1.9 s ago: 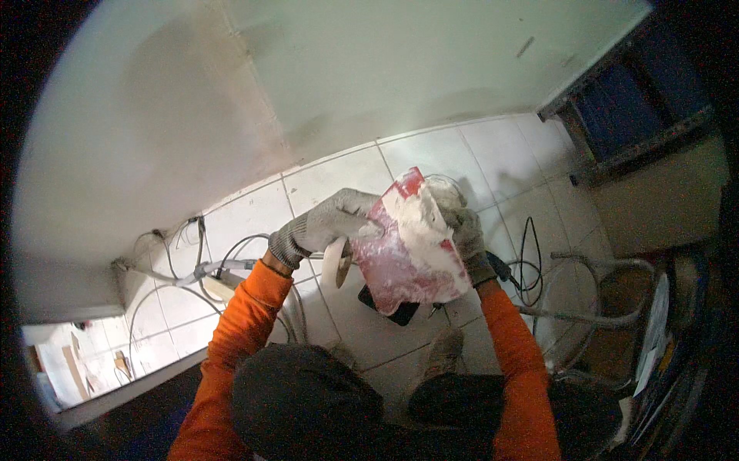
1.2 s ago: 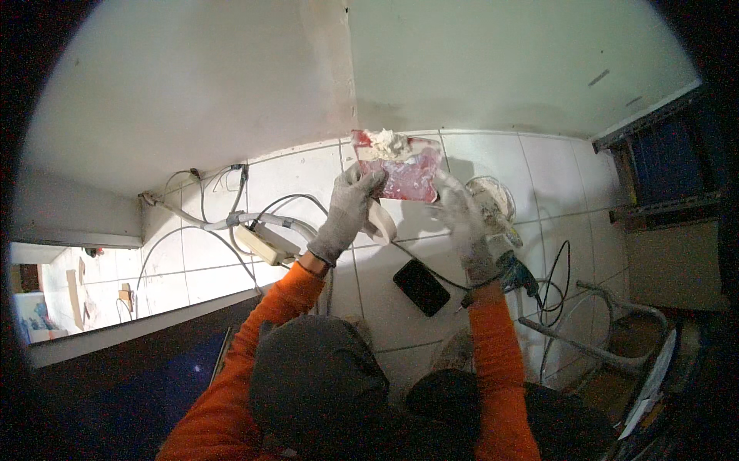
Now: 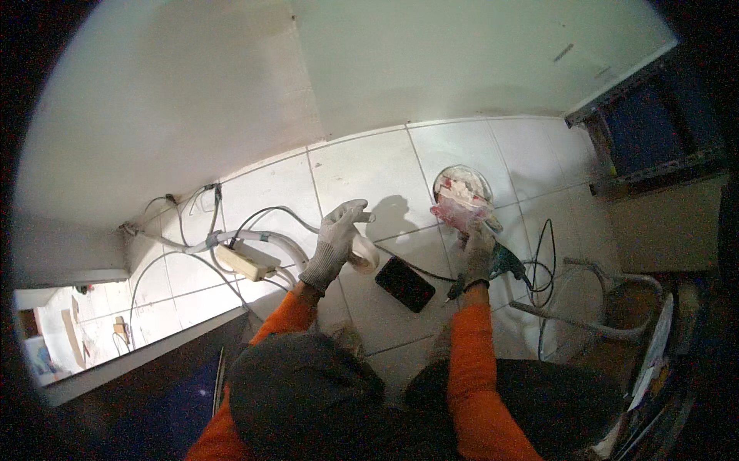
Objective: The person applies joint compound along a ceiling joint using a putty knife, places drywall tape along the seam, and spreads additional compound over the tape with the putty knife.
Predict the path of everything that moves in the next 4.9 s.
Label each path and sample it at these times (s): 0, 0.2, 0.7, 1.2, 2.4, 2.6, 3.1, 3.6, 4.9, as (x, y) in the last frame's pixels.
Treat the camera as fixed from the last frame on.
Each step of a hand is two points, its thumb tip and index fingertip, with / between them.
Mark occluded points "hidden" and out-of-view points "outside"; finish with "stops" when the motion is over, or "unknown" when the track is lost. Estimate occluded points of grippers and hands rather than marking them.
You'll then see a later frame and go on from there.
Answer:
wide red plastic putty spreader: (462, 210) (456, 207) (432, 227) stops
roll of white drywall tape: (363, 254) (351, 237) (361, 219) (357, 214) (344, 148) (330, 144) (320, 147) (289, 122) (305, 206)
left hand: (357, 205)/(363, 202) (333, 193)/(344, 191) (335, 202)/(340, 191) (306, 190)/(311, 194) (308, 148)/(298, 143) (335, 141)/(318, 157) (318, 147)/(316, 164) (280, 119)/(294, 129) (292, 199)/(302, 203)
right hand: (467, 225)/(468, 222) (475, 217)/(480, 219) (371, 217)/(374, 199) (357, 227)/(369, 202) (344, 154)/(355, 128) (332, 175)/(345, 141) (336, 180)/(352, 144) (350, 156)/(416, 121) (371, 138)/(379, 128)

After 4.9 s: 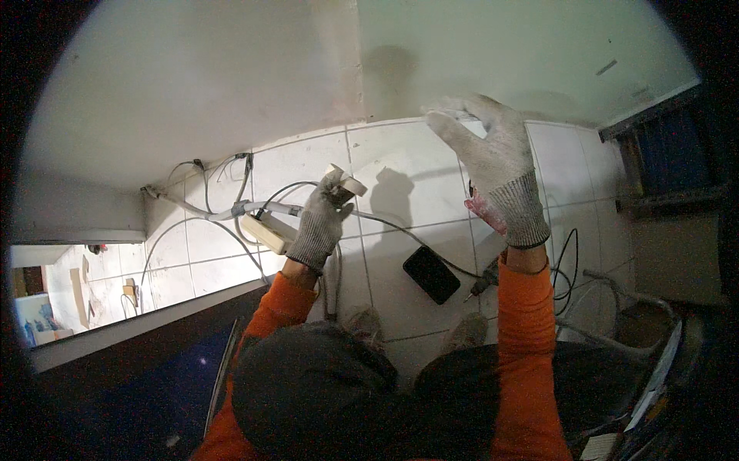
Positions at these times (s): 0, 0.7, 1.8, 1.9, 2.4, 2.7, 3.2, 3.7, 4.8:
roll of white drywall tape: (345, 182) (347, 201) (330, 46) (373, 39) (390, 109) (376, 156) (409, 190) (324, 232) (407, 230)
left hand: (332, 173)/(342, 178) (335, 194)/(344, 197) (361, 78)/(328, 66) (399, 82)/(360, 61) (406, 152)/(378, 136) (381, 198)/(346, 161) (377, 208)/(371, 184) (334, 229)/(330, 218) (432, 198)/(425, 200)
right hand: (435, 118)/(440, 110) (392, 135)/(397, 127) (517, 213)/(510, 224) (482, 210)/(478, 214) (452, 140)/(399, 114) (418, 157)/(396, 145) (405, 176)/(395, 178) (474, 166)/(472, 167) (449, 170)/(445, 155)

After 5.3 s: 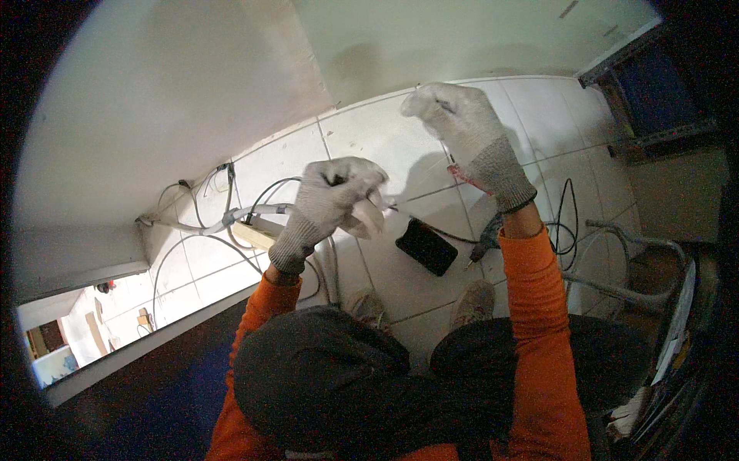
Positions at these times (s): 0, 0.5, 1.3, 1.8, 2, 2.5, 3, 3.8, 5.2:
wide red plastic putty spreader: (461, 175) (461, 175) (461, 175) (461, 175) (461, 175) (461, 175) (461, 175) (492, 154) hidden
roll of white drywall tape: (365, 217) (179, 222) (272, 157) (297, 136) (316, 140) (322, 156) (267, 166) (313, 174) hidden
left hand: (371, 180)/(373, 180) (152, 213)/(137, 193) (247, 120)/(246, 109) (281, 91)/(283, 88) (295, 99)/(294, 95) (295, 110)/(294, 110) (243, 133)/(245, 126) (306, 135)/(306, 131) unknown
right hand: (411, 112)/(413, 117) (520, 117)/(517, 101) (485, 172)/(473, 185) (451, 177)/(450, 190) (331, 170)/(331, 181) (405, 107)/(392, 143) (384, 193)/(388, 167) (501, 165)/(496, 167) unknown

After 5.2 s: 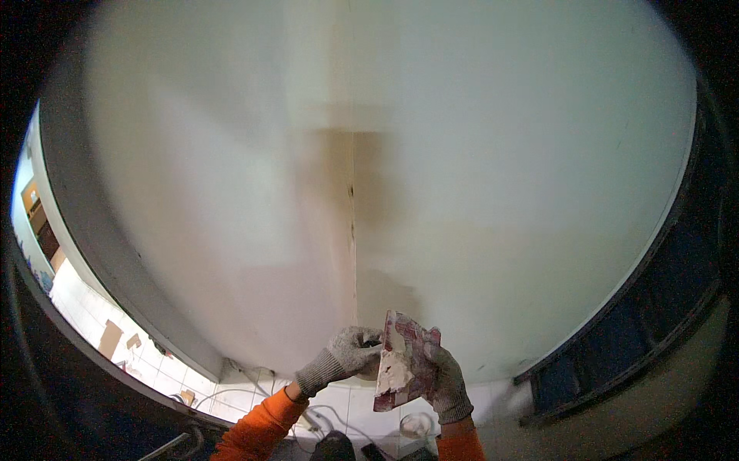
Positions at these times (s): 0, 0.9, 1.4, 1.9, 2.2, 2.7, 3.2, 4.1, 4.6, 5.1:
wide red plastic putty spreader: (405, 361) hidden (685, 139) hidden hidden hidden hidden hidden outside outside
roll of white drywall tape: (368, 360) hidden outside outside hidden outside outside outside outside hidden

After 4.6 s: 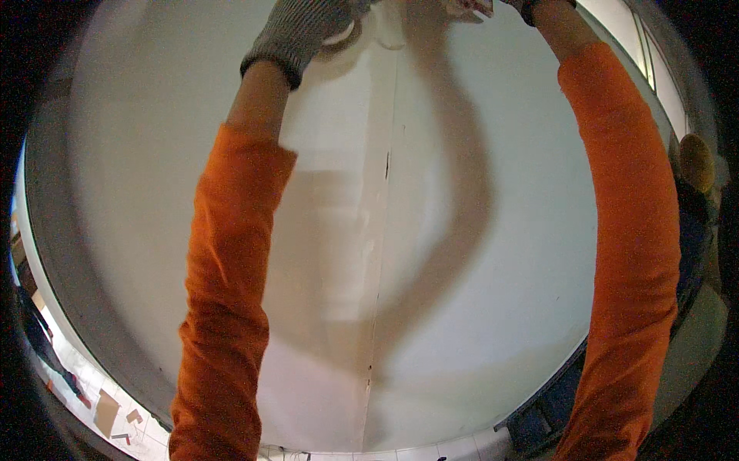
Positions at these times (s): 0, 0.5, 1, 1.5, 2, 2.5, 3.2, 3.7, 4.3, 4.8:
wide red plastic putty spreader: (468, 8) (474, 11) (476, 9) outside outside outside (368, 21) (424, 16) (392, 63) (370, 98)
left hand: outside/(361, 2) (381, 138)/(371, 93) (406, 188)/(394, 140) (413, 176)/(398, 136) (409, 176)/(397, 135) (410, 171)/(402, 129) (414, 177)/(402, 136) (410, 171)/(397, 130) (409, 184)/(399, 130) (392, 229)/(386, 182)
right hand: outside outside outside outside outside outside (400, 28)/(400, 19) (426, 24)/(405, 1) (415, 25)/(418, 20) (407, 108)/(385, 85)

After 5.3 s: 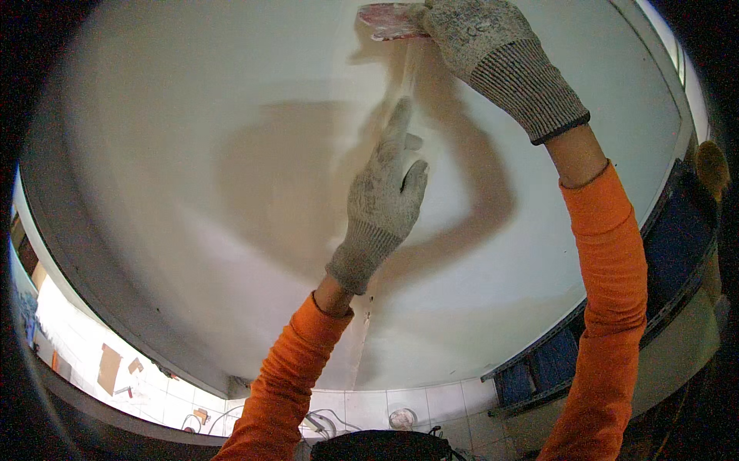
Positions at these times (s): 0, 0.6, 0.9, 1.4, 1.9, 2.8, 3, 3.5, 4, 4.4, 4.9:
wide red plastic putty spreader: (396, 21) (389, 12) (386, 9) (379, 11) (397, 89) outside outside hidden (443, 13) (413, 94) (395, 143)
roll of white drywall tape: (409, 150) (370, 174) (381, 197) (382, 197) (388, 199) (414, 163) (420, 169) (415, 206) (419, 214) (403, 228) (389, 266)
left hand: (418, 167)/(414, 123) (382, 181)/(350, 147) (399, 210)/(367, 180) (393, 206)/(388, 186) (393, 205)/(390, 195) (429, 165)/(419, 155) (435, 171)/(423, 159) (432, 211)/(419, 193) (433, 223)/(419, 198) (415, 233)/(393, 203) (400, 261)/(365, 235)
right hand: (443, 25)/(448, 23) (427, 8)/(430, 4) (429, 0)/(439, 3) (430, 18)/(438, 18) (403, 118)/(389, 89) outside outside unknown

